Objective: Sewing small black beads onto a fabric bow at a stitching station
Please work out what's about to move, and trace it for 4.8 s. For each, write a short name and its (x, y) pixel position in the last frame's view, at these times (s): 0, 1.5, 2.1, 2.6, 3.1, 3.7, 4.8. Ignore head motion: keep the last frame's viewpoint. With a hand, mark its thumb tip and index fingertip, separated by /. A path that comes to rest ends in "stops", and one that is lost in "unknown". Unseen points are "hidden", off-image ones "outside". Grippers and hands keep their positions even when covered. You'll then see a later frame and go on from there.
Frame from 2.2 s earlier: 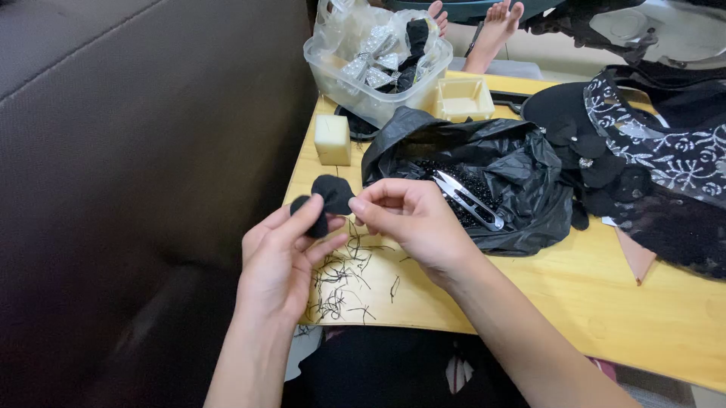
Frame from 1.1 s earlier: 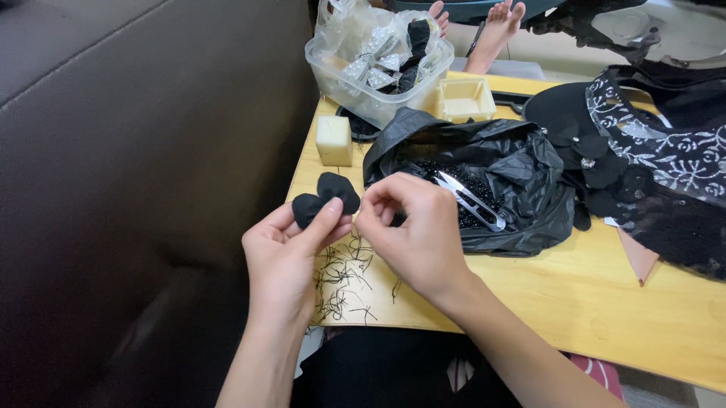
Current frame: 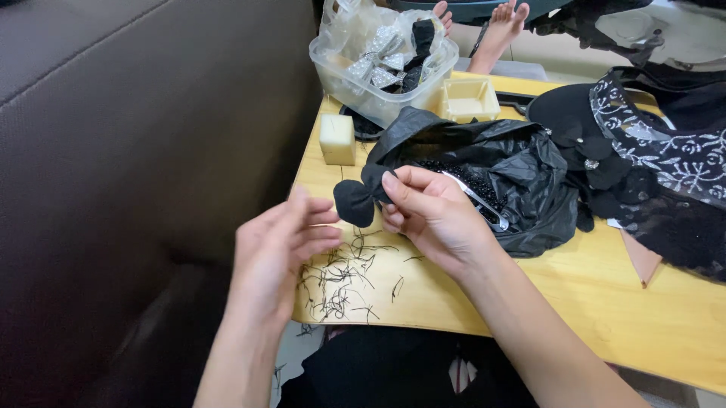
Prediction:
black fabric bow with rhinestone: (366, 195) (347, 206) (354, 215) (350, 217) (357, 199) (348, 204) (339, 207)
left hand: (305, 189)/(330, 204) (335, 203)/(344, 208) (337, 200)/(352, 232) (332, 199)/(343, 233) (356, 209)/(368, 223) (347, 215)/(355, 228) (334, 221)/(344, 232)
right hand: (382, 176)/(380, 188) (372, 195)/(381, 178) (390, 185)/(384, 190) (369, 210)/(360, 216) (383, 188)/(376, 203) (372, 201)/(368, 208) (392, 194)/(389, 200)

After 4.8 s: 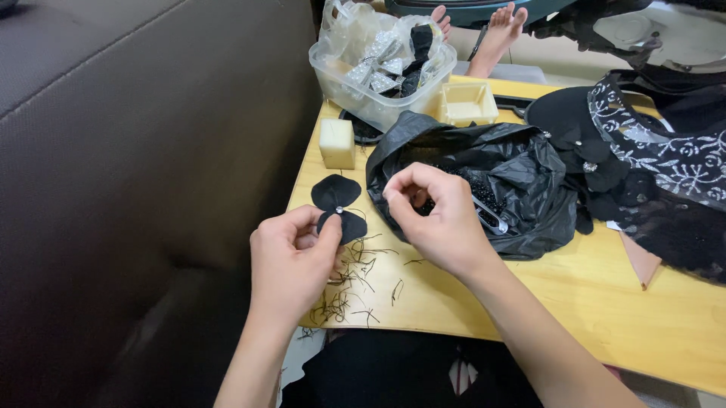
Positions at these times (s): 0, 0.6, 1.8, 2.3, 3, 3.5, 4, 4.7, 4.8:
black fabric bow with rhinestone: (338, 209) (346, 209) (389, 193) (356, 210) (337, 204) (339, 208) (374, 215) (473, 232) (504, 234)
left hand: (333, 223)/(342, 234) (347, 221)/(355, 236) (336, 219)/(337, 224) (349, 209)/(356, 215) (331, 204)/(336, 211) (331, 208)/(334, 215) (349, 203)/(365, 221) (453, 210)/(447, 237) (489, 238)/(481, 241)
right hand: (390, 196)/(388, 202) (351, 213)/(351, 210) (396, 172)/(398, 191) (365, 191)/(361, 213) (375, 202)/(365, 201) (347, 210)/(341, 201) (380, 181)/(391, 228) (466, 207)/(467, 219) (507, 208)/(506, 222)

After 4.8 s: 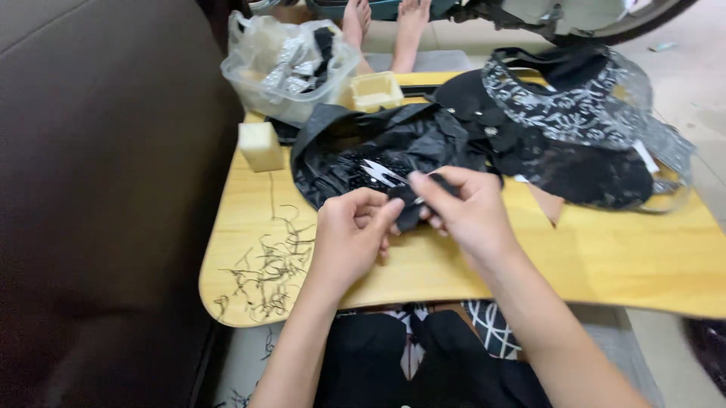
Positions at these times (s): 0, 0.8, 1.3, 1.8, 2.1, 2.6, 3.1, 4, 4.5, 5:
pile of black thread scraps: (267, 270) (267, 270) (257, 270) (265, 355) stops
cream wax block: (260, 146) (260, 146) (260, 146) (260, 146) (260, 146) (260, 146) (260, 146) (260, 146) (260, 146) (232, 135)
black plastic bag of beads: (386, 156) (386, 156) (386, 156) (386, 156) (386, 156) (386, 156) (386, 156) (401, 167) (395, 174) (395, 174)
left hand: (402, 206)/(398, 212) (280, 220)/(262, 197) (176, 233)/(202, 224) (172, 231)/(198, 225) (133, 233)/(189, 220) (142, 232)/(196, 220) (151, 231)/(198, 225) (262, 211)/(253, 219) (238, 201)/(223, 198) (242, 146)/(220, 134)
right hand: (413, 176)/(416, 190) (499, 135)/(532, 104) (251, 303)/(271, 235) (212, 281)/(196, 259) (264, 248)/(264, 221) (233, 256)/(242, 223) (184, 369)/(179, 347) (283, 160)/(297, 153) (281, 216)/(260, 205) (288, 226)/(265, 215)

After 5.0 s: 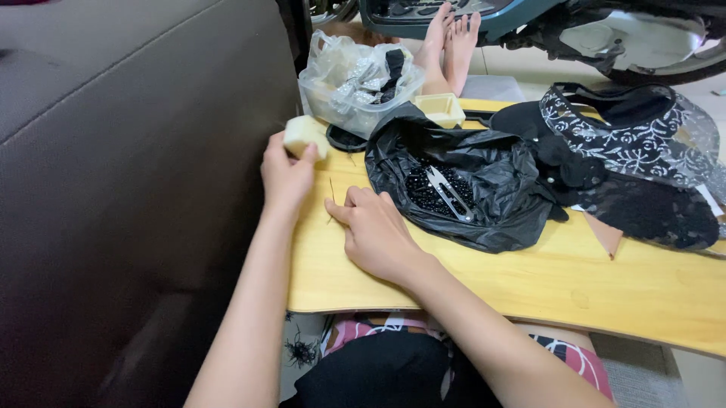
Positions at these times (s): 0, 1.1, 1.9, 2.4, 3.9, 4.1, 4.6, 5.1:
cream wax block: (305, 137) (380, 188) stops
yellow wooden lap table: (499, 231) (499, 231) (499, 231) (499, 231) (508, 257) (524, 251) (543, 245) (543, 245)
left hand: (313, 148)/(295, 135) (258, 261)/(250, 282) (341, 222)/(340, 215) (580, 404)/(585, 370) (581, 295)/(579, 305) (594, 304)/(589, 305) (550, 398)/(571, 386) (369, 310)/(361, 291)
right hand: (349, 223)/(327, 211) (354, 229)/(344, 211) (369, 215)/(368, 216) (562, 229)/(558, 254) (576, 360)/(583, 293) (580, 342)/(596, 293) (596, 399)/(609, 399) (611, 379)/(617, 372)

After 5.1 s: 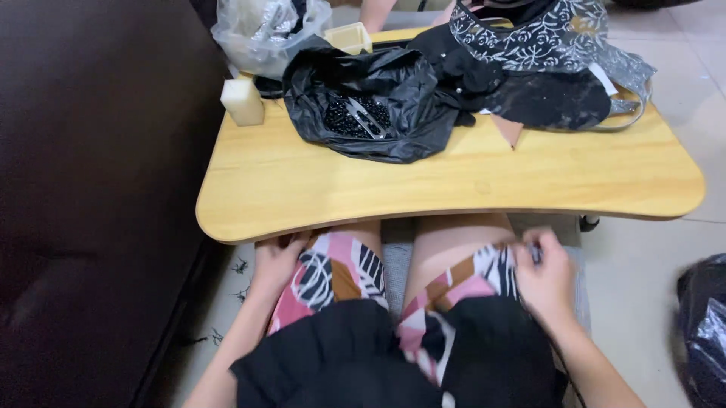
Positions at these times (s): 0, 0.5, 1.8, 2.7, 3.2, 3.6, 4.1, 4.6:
cream wax block: (243, 102) (243, 102) (243, 102) (243, 102) (243, 102) (243, 102) (243, 102) (231, 67)
black plastic bag of beads: (369, 105) (369, 105) (369, 105) (369, 105) (369, 105) (381, 78) (340, 53) (340, 53)
yellow wooden lap table: (431, 141) (431, 141) (416, 128) (423, 134) stops
left hand: (307, 232)/(300, 218) (331, 228)/(308, 208) (267, 224)/(263, 226) (223, 150)/(206, 145) (218, 144)/(203, 130) (321, 38)/(334, 40) (267, 46)/(257, 21) (255, 83)/(210, 74)
right hand: (519, 246)/(525, 240) (507, 225)/(511, 217) (511, 191)/(495, 222) (426, 196)/(407, 190) (399, 168)/(403, 145) (411, 47)/(418, 50) (394, 47)/(401, 53) (401, 58)/(406, 66)

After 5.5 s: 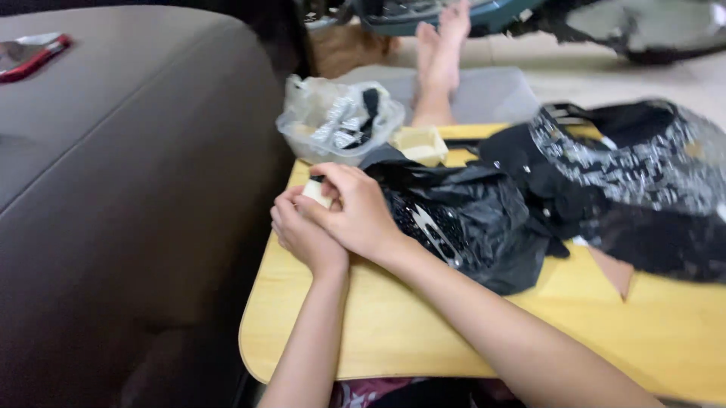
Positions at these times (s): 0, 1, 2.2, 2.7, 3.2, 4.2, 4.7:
cream wax block: (316, 194) (315, 201) (293, 215) stops
sewing needle with black thread: hidden (336, 191) (380, 185) (535, 193) (517, 209) (475, 188) (480, 189)
small black fabric petal piece: (557, 248) (557, 248) (557, 248) (557, 248) (557, 248) (546, 246) (540, 244)
left hand: (338, 203)/(302, 193) (330, 213)/(305, 197) (377, 187)/(377, 189) (534, 206)/(541, 212) (515, 217)/(513, 221) (472, 203)/(474, 211) (475, 204)/(479, 212)
right hand: (299, 201)/(308, 172) (337, 184)/(337, 190) (505, 179)/(512, 193) (635, 217)/(638, 206) (629, 219)/(622, 210) (497, 204)/(501, 206) (521, 254)/(524, 238)

